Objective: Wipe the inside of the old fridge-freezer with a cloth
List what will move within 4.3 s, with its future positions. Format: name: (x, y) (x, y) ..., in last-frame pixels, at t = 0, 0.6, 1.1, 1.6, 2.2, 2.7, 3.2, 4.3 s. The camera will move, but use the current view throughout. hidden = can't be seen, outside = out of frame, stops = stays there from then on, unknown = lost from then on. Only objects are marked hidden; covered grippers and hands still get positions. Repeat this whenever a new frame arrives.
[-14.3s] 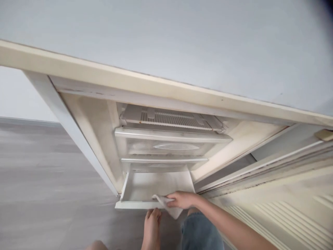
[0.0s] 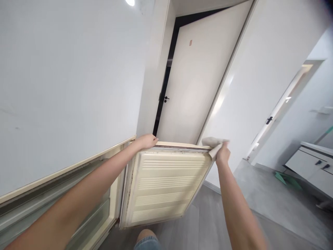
white cleaning cloth: (156, 151) (146, 159) (194, 161) (194, 163) (168, 174) (199, 178) (155, 181) (147, 189)

